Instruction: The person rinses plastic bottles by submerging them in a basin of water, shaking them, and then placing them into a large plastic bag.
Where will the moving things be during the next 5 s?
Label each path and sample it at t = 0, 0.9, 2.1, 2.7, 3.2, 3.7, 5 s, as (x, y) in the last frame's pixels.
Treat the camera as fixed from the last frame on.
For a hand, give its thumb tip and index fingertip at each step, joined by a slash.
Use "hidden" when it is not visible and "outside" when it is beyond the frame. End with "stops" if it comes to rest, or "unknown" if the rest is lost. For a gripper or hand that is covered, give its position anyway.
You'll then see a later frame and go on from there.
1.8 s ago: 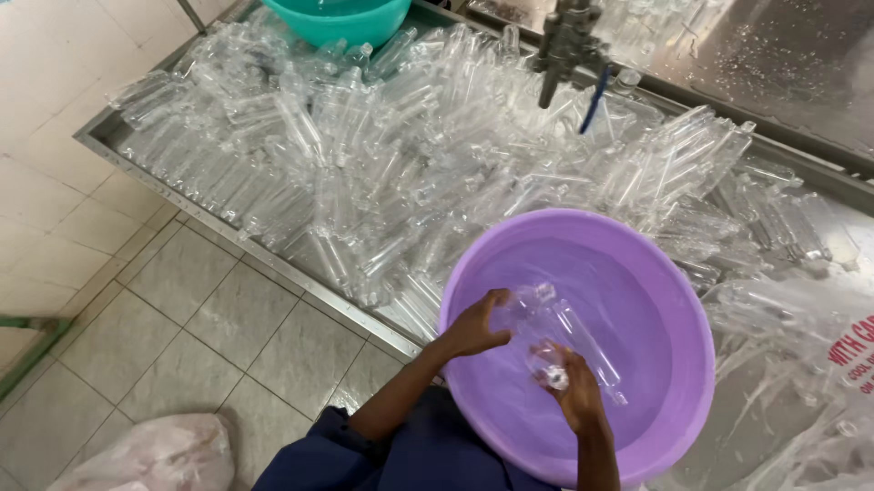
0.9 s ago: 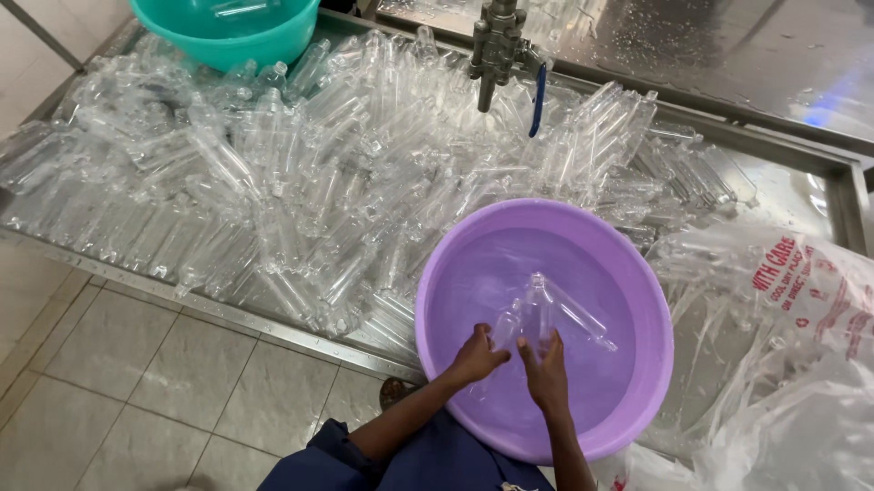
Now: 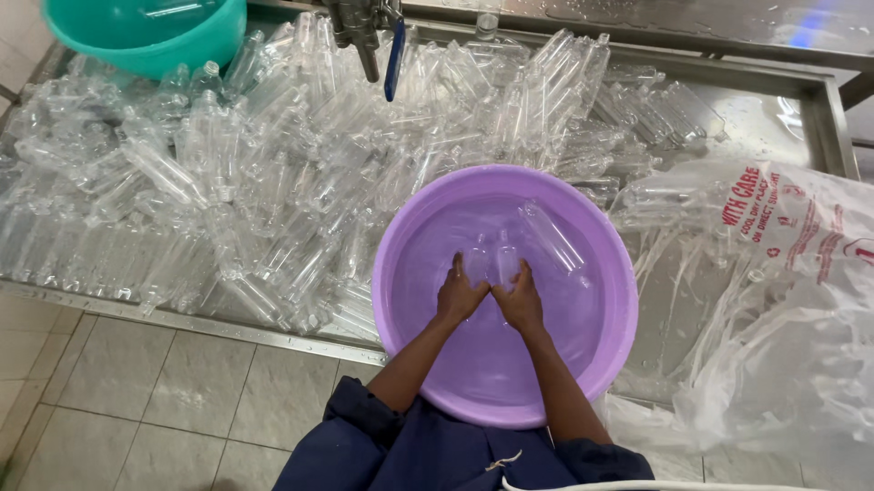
clear plastic bottle: (475, 270) (471, 275) (474, 286) (479, 314) (457, 292) (472, 280) (504, 349)
clear plastic bottle: (507, 269) (507, 276) (508, 282) (520, 332) (524, 345) (518, 375) (531, 297)
left hand: (486, 283)/(459, 252) (485, 281)/(460, 252) (479, 269)/(460, 263) (473, 288)/(473, 289) (456, 273)/(448, 267) (465, 254)/(468, 256) (495, 321)/(527, 330)
right hand: (493, 286)/(522, 259) (494, 290)/(521, 262) (499, 279)/(524, 259) (513, 314)/(528, 293) (531, 319)/(534, 301) (525, 331)/(475, 343) (531, 268)/(531, 272)

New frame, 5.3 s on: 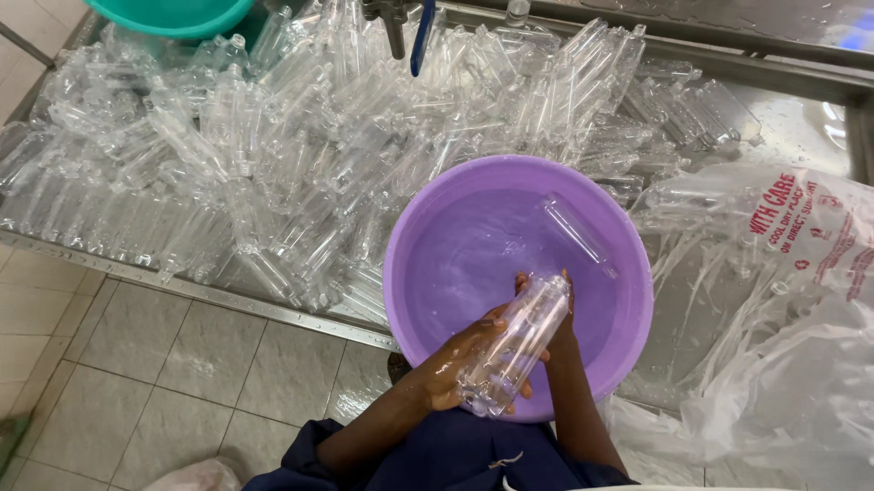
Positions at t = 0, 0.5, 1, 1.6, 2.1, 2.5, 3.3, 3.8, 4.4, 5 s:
clear plastic bottle: (513, 348) (478, 300) (475, 293) (474, 294) (476, 311) (475, 303) (476, 311) (445, 231) (511, 233) (491, 273)
clear plastic bottle: (544, 293) (552, 289) (540, 320) (562, 324) (538, 339) (539, 332) (504, 297) (468, 274) (528, 290) (543, 288)
left hand: (505, 319)/(526, 310) (465, 274)/(499, 285) (462, 275)/(491, 286) (458, 270)/(489, 295) (461, 295)/(488, 312) (463, 279)/(487, 307) (481, 334)/(468, 304) (456, 311)/(448, 271) (521, 251)/(488, 220) (476, 275)/(488, 243)
right hand: (561, 265)/(540, 270) (567, 271)/(532, 276) (566, 302)/(537, 303) (582, 299)/(534, 308) (558, 327)/(528, 317) (554, 302)/(519, 308) (510, 305)/(512, 299) (468, 295)/(493, 260) (524, 293)/(536, 283) (538, 291)/(558, 279)

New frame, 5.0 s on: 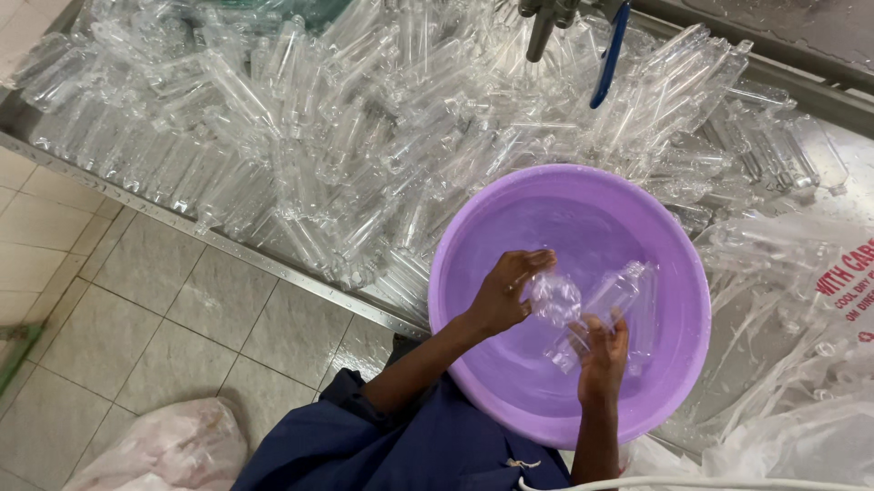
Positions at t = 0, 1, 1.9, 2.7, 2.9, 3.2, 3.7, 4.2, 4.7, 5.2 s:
clear plastic bottle: (553, 297) (515, 315) (294, 124) hidden hidden hidden hidden hidden hidden hidden
clear plastic bottle: (595, 316) (570, 319) (335, 136) hidden hidden hidden hidden hidden hidden hidden
clear plastic bottle: (643, 316) (643, 316) (643, 316) (607, 365) (615, 369) (641, 385) (568, 358) (561, 349) (561, 352) (551, 353)
clear plastic bottle: hidden hidden hidden hidden hidden hidden hidden hidden (701, 270) (735, 342)
clear plastic bottle: hidden hidden hidden hidden hidden hidden hidden hidden (728, 274) (776, 324)
left hand: (529, 291)/(553, 263) (503, 317)/(523, 295) (343, 166)/(322, 141) (510, 278)/(513, 265) (547, 382)/(598, 349) (575, 387)/(588, 336) (534, 379)/(503, 324) (534, 365)/(498, 324) (541, 364)/(503, 319) (541, 339)/(516, 322)
right hand: (593, 321)/(611, 308) (575, 327)/(581, 297) (621, 351)/(616, 336) (576, 346)/(631, 337) (615, 330)/(603, 319) (661, 350)/(633, 330) (774, 255)/(766, 264) (739, 228)/(766, 262) (673, 277)/(694, 280) (696, 371)/(734, 333)

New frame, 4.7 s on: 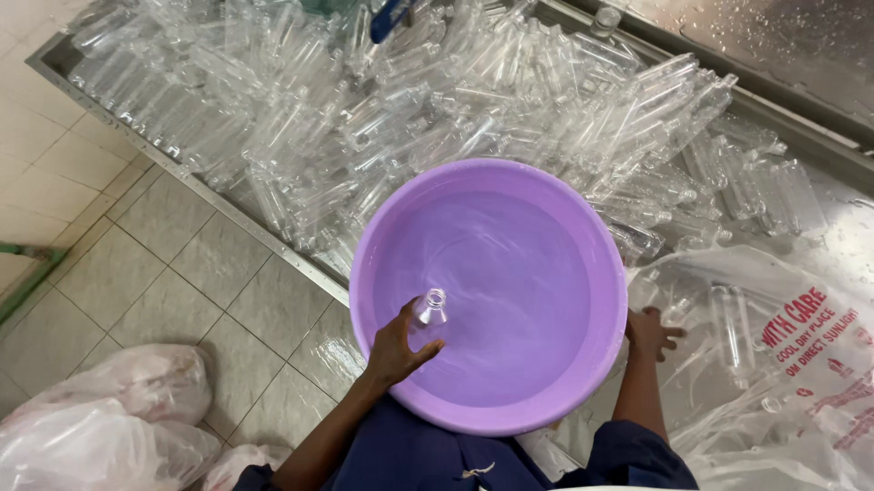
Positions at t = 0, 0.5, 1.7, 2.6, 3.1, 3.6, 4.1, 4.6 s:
clear plastic bottle: (427, 316) (425, 317) (433, 266) (441, 257) (450, 272) (444, 242) (407, 272) (412, 269)
clear plastic bottle: (653, 300) (612, 347) (481, 283) (476, 274) (486, 279) (506, 298) (494, 316) (455, 326)
clear plastic bottle: (679, 308) (652, 334) (511, 289) (505, 286) (512, 293) (519, 308) (525, 326) (533, 345)
left hand: (442, 344)/(421, 297) (449, 322)/(435, 305) (469, 262)/(469, 229) (469, 258)/(466, 219) (479, 267)/(471, 236) (461, 281)/(455, 225) (443, 292)/(453, 225) (434, 305)/(446, 239)
right hand: (622, 301)/(647, 310) (566, 367)/(617, 340) (461, 271)/(494, 284) (461, 266)/(486, 272) (471, 269)/(508, 281) (473, 303)/(522, 294) (474, 307)/(541, 304) (442, 320)/(500, 303)

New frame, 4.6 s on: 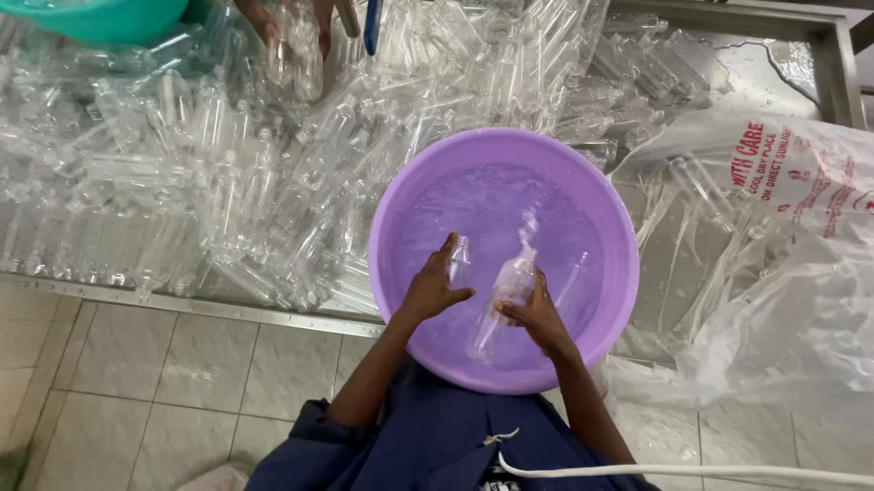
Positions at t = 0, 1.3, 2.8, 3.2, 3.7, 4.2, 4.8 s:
clear plastic bottle: (455, 269) (484, 234) (500, 287) (496, 256) (456, 245) (456, 251) (474, 292)
clear plastic bottle: (503, 303) (495, 304) (522, 279) (529, 268) (548, 271) (569, 287) (524, 298)
left hand: (474, 294)/(453, 231) (503, 239)/(487, 214) (488, 323)/(500, 265) (486, 288)/(495, 222) (458, 217)/(488, 243) (454, 233)/(484, 244) (455, 255)/(483, 280)
right hand: (492, 302)/(528, 263) (518, 268)/(465, 281) (541, 237)/(521, 249) (547, 244)/(516, 253) (535, 264)/(510, 254) (569, 258)/(511, 256) (529, 265)/(547, 264)

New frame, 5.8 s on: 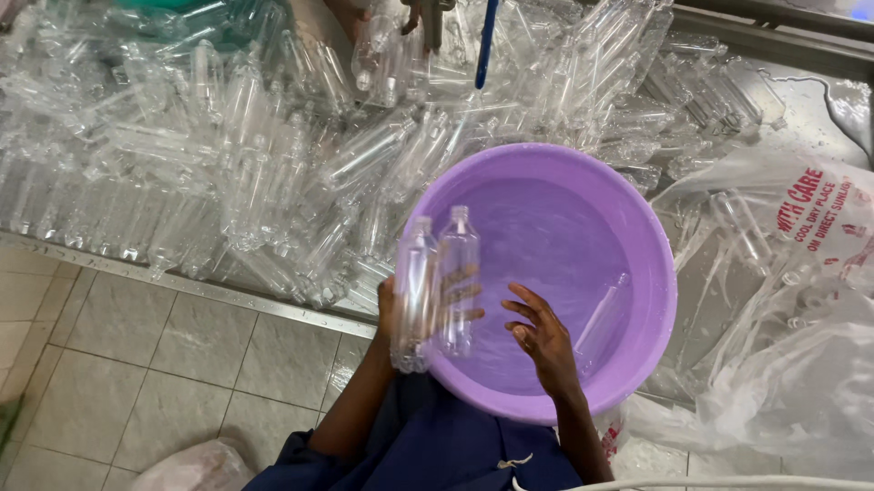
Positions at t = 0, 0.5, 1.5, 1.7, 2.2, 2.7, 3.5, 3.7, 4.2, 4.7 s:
clear plastic bottle: (414, 295) (286, 167) hidden hidden hidden hidden hidden hidden hidden hidden
clear plastic bottle: (457, 281) (330, 167) hidden hidden hidden hidden hidden hidden hidden hidden
clear plastic bottle: (601, 323) (601, 323) (601, 323) (612, 302) (541, 318) (508, 327) (486, 308) (486, 301) (491, 279) (500, 277)
clear plastic bottle: (742, 230) (742, 230) (742, 230) (742, 230) (742, 230) (744, 223) (738, 258) (588, 299) (518, 297) (526, 294)
left hand: (415, 283)/(462, 266) (254, 159)/(319, 150) (238, 159)/(274, 146) (312, 183)/(327, 173) (538, 301)/(525, 289) (522, 325)/(485, 310) (501, 312)/(462, 287) (501, 305)/(463, 274) (518, 259)/(474, 243) (516, 257)/(495, 239)
right hand: (513, 328)/(516, 289) (580, 332)/(576, 314) (621, 338)/(632, 321) (561, 320)/(604, 293) (565, 338)/(564, 300) (745, 246)/(780, 240) (804, 261)/(853, 230) (614, 265)/(624, 234) (513, 257)/(540, 241) (526, 255)/(550, 240)

